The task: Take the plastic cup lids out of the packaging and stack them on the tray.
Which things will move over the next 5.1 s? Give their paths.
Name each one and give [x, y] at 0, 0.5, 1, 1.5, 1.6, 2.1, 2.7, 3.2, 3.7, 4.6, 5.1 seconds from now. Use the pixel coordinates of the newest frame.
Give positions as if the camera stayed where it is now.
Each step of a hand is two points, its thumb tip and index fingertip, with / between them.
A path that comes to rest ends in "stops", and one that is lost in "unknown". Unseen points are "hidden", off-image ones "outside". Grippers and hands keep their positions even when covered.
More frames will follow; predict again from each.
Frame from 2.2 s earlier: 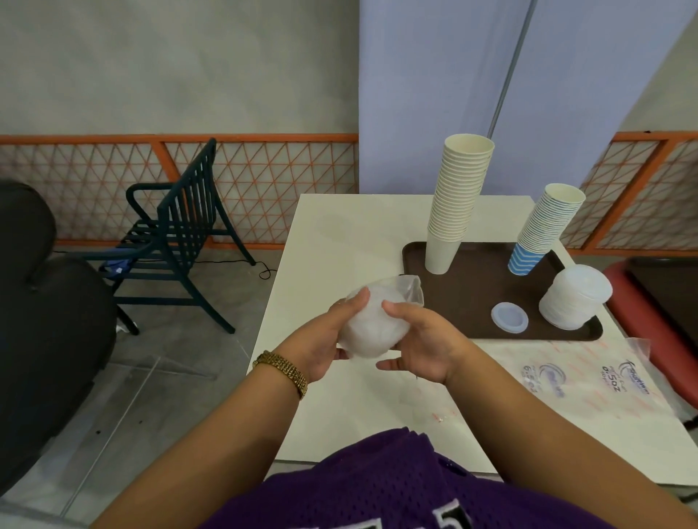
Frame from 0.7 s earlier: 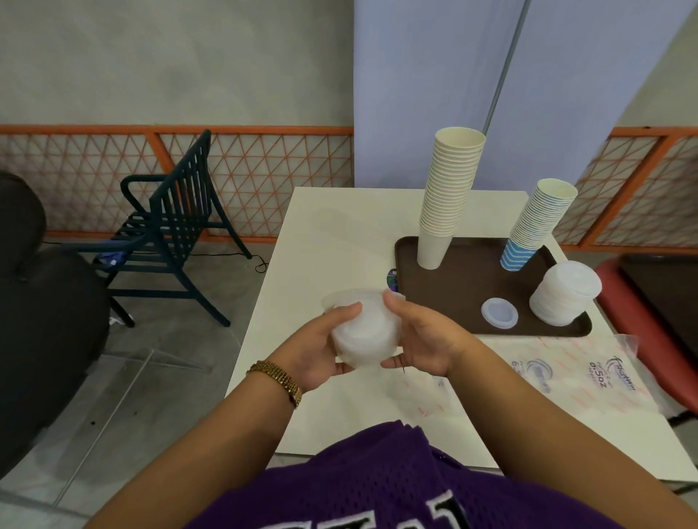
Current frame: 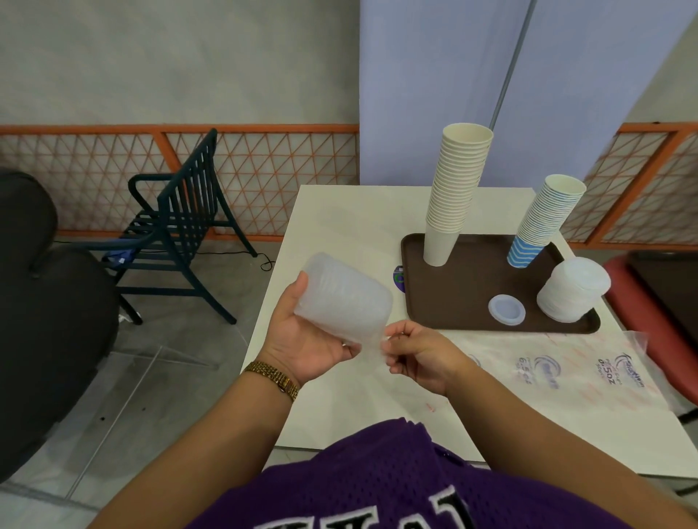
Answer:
stack of translucent plastic lids: [342, 299] [349, 310] [354, 323] [363, 329] [363, 332] [353, 339] [352, 344] [341, 343] stops
clear plastic lid bag: [365, 319] hidden hidden hidden hidden hidden hidden [341, 328] [414, 302] [593, 341] [574, 305]
left hand: [318, 275]/[353, 279] [345, 290]/[350, 291] [351, 292]/[356, 302] [352, 293]/[351, 328] [354, 300]/[349, 334] [338, 322]/[330, 338] [326, 346]/[314, 346] [314, 291]/[314, 305] [371, 280]/[396, 287] [550, 321]/[559, 343] [517, 286]/[572, 300]
right hand: [383, 352]/[384, 337] [385, 270]/[374, 287] [359, 315]/[357, 313] [364, 325]/[362, 322] [365, 326]/[361, 323] [353, 331]/[351, 332] [350, 333]/[369, 321] [388, 290]/[381, 299] [446, 315]/[434, 321] [627, 300]/[631, 320] [616, 317]/[594, 292]

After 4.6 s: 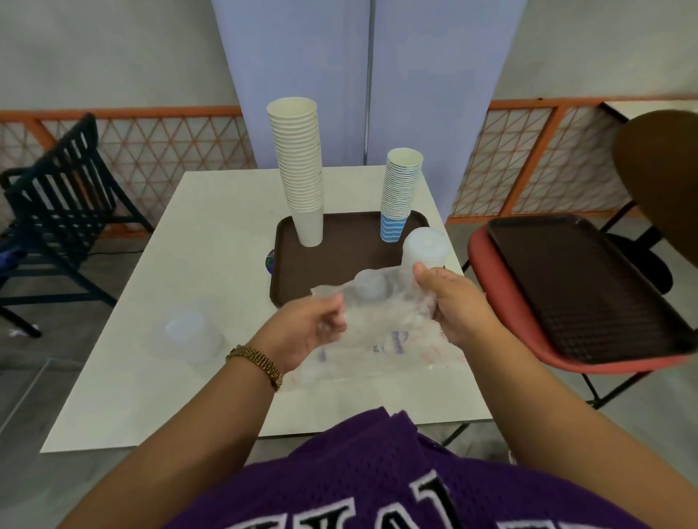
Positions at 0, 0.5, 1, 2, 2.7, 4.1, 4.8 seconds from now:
clear plastic lid bag: [378, 305] [344, 273] [331, 281] [375, 327] [377, 342] [359, 347] [359, 347]
left hand: [339, 290]/[342, 311] [288, 258]/[319, 268] [274, 258]/[297, 272] [329, 310]/[326, 280] [380, 334]/[378, 305] [277, 351]/[254, 320] [209, 349]/[167, 327]
right hand: [415, 264]/[415, 283] [382, 281]/[386, 259] [438, 264]/[412, 275] [425, 313]/[432, 308] [382, 332]/[378, 311] [354, 337]/[356, 315] [201, 317]/[205, 288]

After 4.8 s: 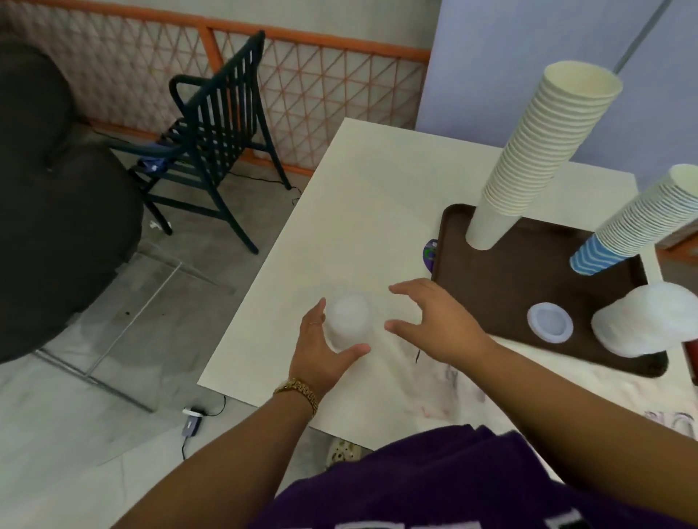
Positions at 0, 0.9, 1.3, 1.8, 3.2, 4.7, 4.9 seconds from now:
stack of translucent plastic lids: [348, 321] [385, 287] [394, 289] [399, 288] [415, 291] [407, 297] [411, 296]
translucent plastic cup lid: hidden [381, 264] [398, 260] [498, 266] [559, 316] [552, 315] [552, 315]
translucent plastic cup lid: hidden hidden hidden hidden hidden [416, 283] [440, 258]
left hand: [369, 346]/[325, 301] [408, 308]/[400, 279] [418, 308]/[396, 275] [418, 312]/[388, 275] [433, 311]/[396, 276] [430, 317]/[407, 284] [429, 318]/[405, 281]
right hand: [385, 319]/[388, 283] [377, 293]/[381, 244] [388, 286]/[396, 237] [508, 260]/[483, 262] [523, 333]/[535, 297] [416, 303]/[398, 256] [428, 276]/[429, 242]

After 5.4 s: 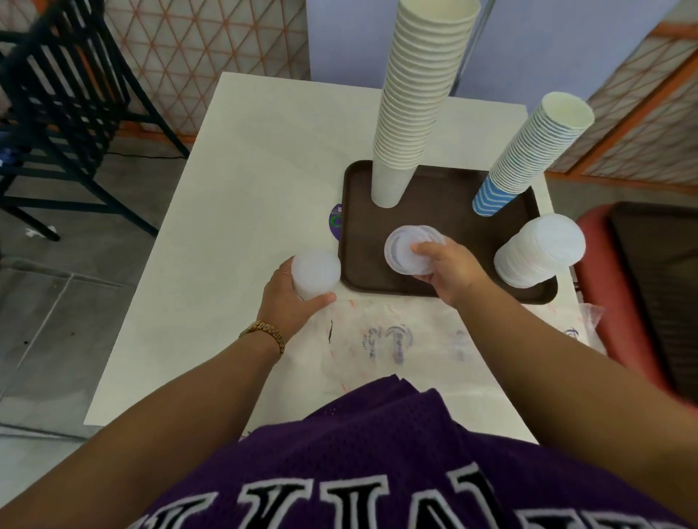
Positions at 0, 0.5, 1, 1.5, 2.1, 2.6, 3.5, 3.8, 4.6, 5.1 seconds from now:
translucent plastic cup lid: [411, 250] [459, 267] [450, 266] [445, 267] [446, 273] [446, 273] [446, 273] [446, 273] hidden hidden
translucent plastic cup lid: hidden hidden hidden hidden hidden [309, 270] [426, 234] [458, 254] [443, 266] [440, 265]
right hand: [409, 246]/[416, 236] [468, 258]/[469, 254] [426, 277]/[450, 239] [427, 286]/[434, 249] [324, 284]/[320, 239] [319, 289]/[290, 243] [427, 237]/[430, 227] [463, 253]/[470, 240] [420, 285]/[433, 242] [415, 280]/[429, 240]

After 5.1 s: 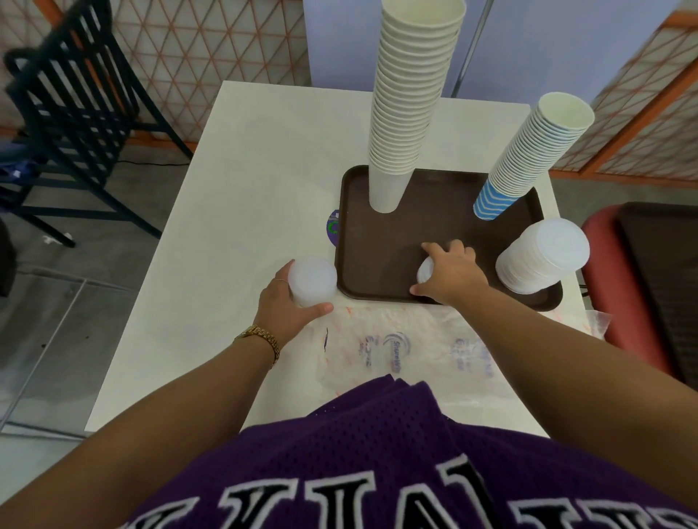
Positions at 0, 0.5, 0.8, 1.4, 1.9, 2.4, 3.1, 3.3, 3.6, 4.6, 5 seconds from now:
translucent plastic cup lid: hidden hidden [290, 284] [308, 268] [410, 248] [451, 263] [438, 273] [435, 272] [432, 272] [423, 273] [423, 273]
translucent plastic cup lid: hidden hidden hidden hidden hidden hidden hidden hidden hidden [309, 286] [327, 253]
left hand: [333, 304]/[297, 264] [333, 301]/[304, 267] [329, 304]/[301, 274] [330, 309]/[302, 269] [329, 307]/[300, 268] [329, 307]/[302, 268] [329, 306]/[300, 267] [329, 307]/[300, 268] [330, 306]/[301, 268] [327, 308]/[307, 277] [328, 309]/[300, 271]
right hand: [411, 286]/[426, 245] [325, 295]/[315, 249] [315, 302]/[280, 260] [318, 284]/[321, 243] [410, 243]/[419, 236] [450, 254]/[459, 249] [419, 294]/[431, 247] [420, 294]/[422, 249] [418, 294]/[419, 253] [311, 309]/[290, 264] [319, 253]/[315, 236]

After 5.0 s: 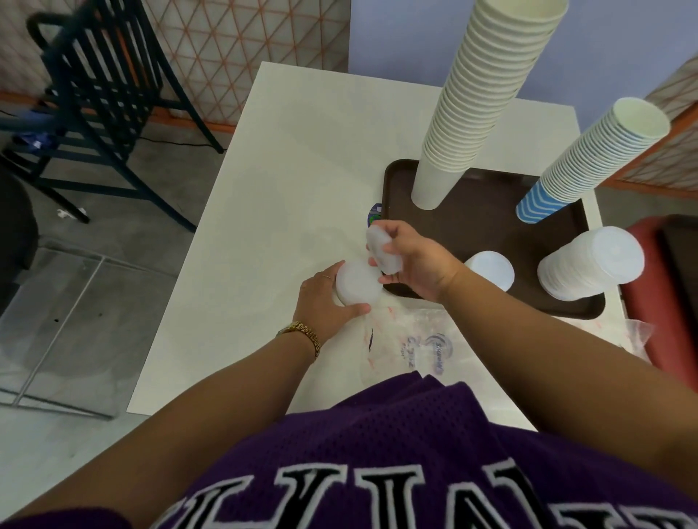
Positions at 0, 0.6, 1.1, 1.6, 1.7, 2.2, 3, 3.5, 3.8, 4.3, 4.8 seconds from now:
translucent plastic cup lid: [384, 249] [451, 238] [491, 274] [487, 270] [487, 271] [491, 269] [491, 269] [491, 269] [491, 269] hidden hidden
translucent plastic cup lid: hidden hidden hidden hidden hidden hidden [361, 281] [361, 276] [396, 250] [495, 266] [488, 268]
right hand: [380, 249]/[370, 230] [450, 238]/[459, 226] [501, 263]/[508, 254] [505, 254]/[509, 246] [493, 253]/[505, 240] [408, 282]/[402, 256] [362, 296]/[353, 263] [370, 275]/[358, 256] [400, 246]/[401, 235] [503, 248]/[504, 245] [469, 286]/[480, 239]

